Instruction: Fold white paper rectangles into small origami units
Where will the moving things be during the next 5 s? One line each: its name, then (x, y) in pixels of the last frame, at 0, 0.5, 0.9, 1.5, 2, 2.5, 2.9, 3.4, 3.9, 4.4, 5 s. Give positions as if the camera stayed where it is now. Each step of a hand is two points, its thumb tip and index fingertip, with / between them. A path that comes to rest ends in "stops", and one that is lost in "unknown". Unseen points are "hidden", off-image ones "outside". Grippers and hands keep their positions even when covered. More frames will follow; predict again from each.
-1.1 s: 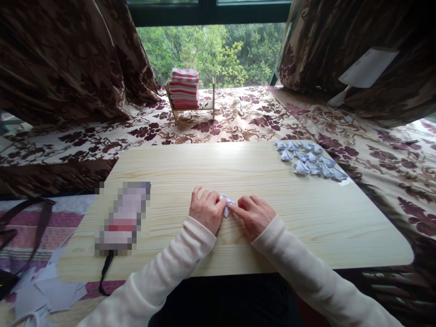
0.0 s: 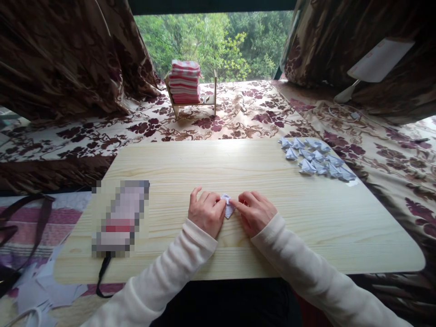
left hand: (227, 203)/(227, 204) (228, 203)/(229, 202) (228, 204)/(229, 202) (229, 205)/(231, 197) (226, 210)/(228, 201) (219, 213)/(222, 202) (219, 214)/(222, 204) (219, 213)/(222, 203) (221, 210)/(225, 202) (214, 211)/(219, 205) (219, 210)/(216, 201)
right hand: (242, 209)/(231, 203) (242, 208)/(232, 201) (244, 210)/(230, 201) (236, 207)/(231, 201) (235, 207)/(230, 203) (237, 208)/(230, 203) (234, 206)/(226, 199) (234, 206)/(225, 194) (240, 211)/(228, 202) (246, 210)/(234, 205) (228, 202)/(227, 201)

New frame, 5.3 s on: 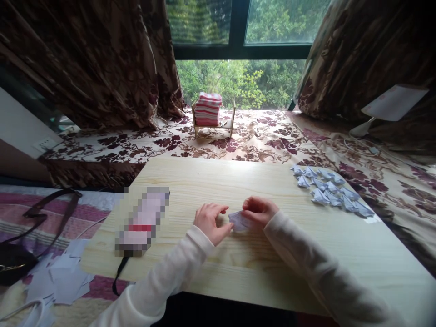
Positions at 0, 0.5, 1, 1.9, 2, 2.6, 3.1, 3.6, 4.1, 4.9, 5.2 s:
white folded origami paper: (239, 221) (241, 203) (241, 207) (243, 206) (244, 207) (243, 213) (238, 201) (237, 215) (234, 213) (238, 203) (241, 201)
left hand: (230, 223)/(230, 209) (238, 199)/(241, 202) (238, 199)/(238, 207) (240, 202)/(241, 211) (241, 204)/(239, 212) (240, 205)/(239, 218) (237, 197)/(239, 204) (240, 202)/(237, 210) (237, 194)/(233, 208) (238, 198)/(238, 206) (237, 194)/(238, 204)
right hand: (240, 213)/(244, 211) (245, 200)/(241, 204) (244, 200)/(244, 206) (248, 197)/(246, 206) (247, 197)/(247, 207) (245, 197)/(249, 211) (244, 195)/(244, 206) (238, 207)/(241, 218) (239, 207)/(242, 217) (245, 198)/(242, 207) (245, 196)/(245, 205)

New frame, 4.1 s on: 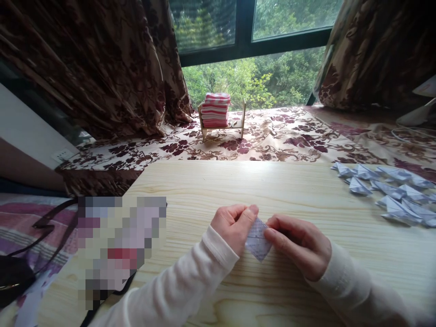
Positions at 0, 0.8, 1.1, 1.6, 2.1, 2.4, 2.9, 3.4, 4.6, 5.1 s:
white folded origami paper: (258, 239) (263, 221) (268, 218) (267, 220) (262, 213) (262, 213) (260, 208) (261, 208) (260, 213) (259, 216)
left hand: (261, 206)/(256, 229) (263, 213)/(262, 225) (261, 207)/(264, 222) (264, 213)/(266, 218) (266, 210)/(260, 212) (265, 207)/(261, 215) (260, 203)/(259, 214) (260, 205)/(260, 212) (272, 220)/(271, 226) (267, 222)/(270, 233)
right hand: (265, 228)/(273, 246) (274, 214)/(270, 227) (276, 210)/(275, 223) (278, 210)/(271, 218) (273, 218)/(273, 214) (275, 217)/(272, 219) (280, 212)/(278, 215) (278, 213)/(277, 215) (276, 222)/(275, 221) (280, 226)/(272, 224)

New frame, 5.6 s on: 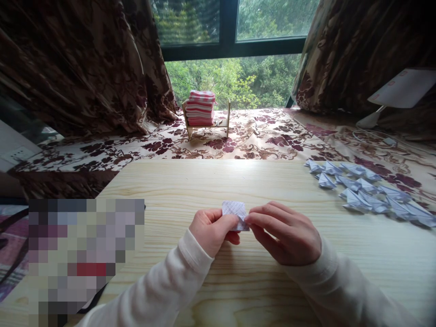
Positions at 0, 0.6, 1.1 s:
right hand: (255, 225)/(244, 225) (255, 220)/(244, 220) (250, 217)/(250, 225)

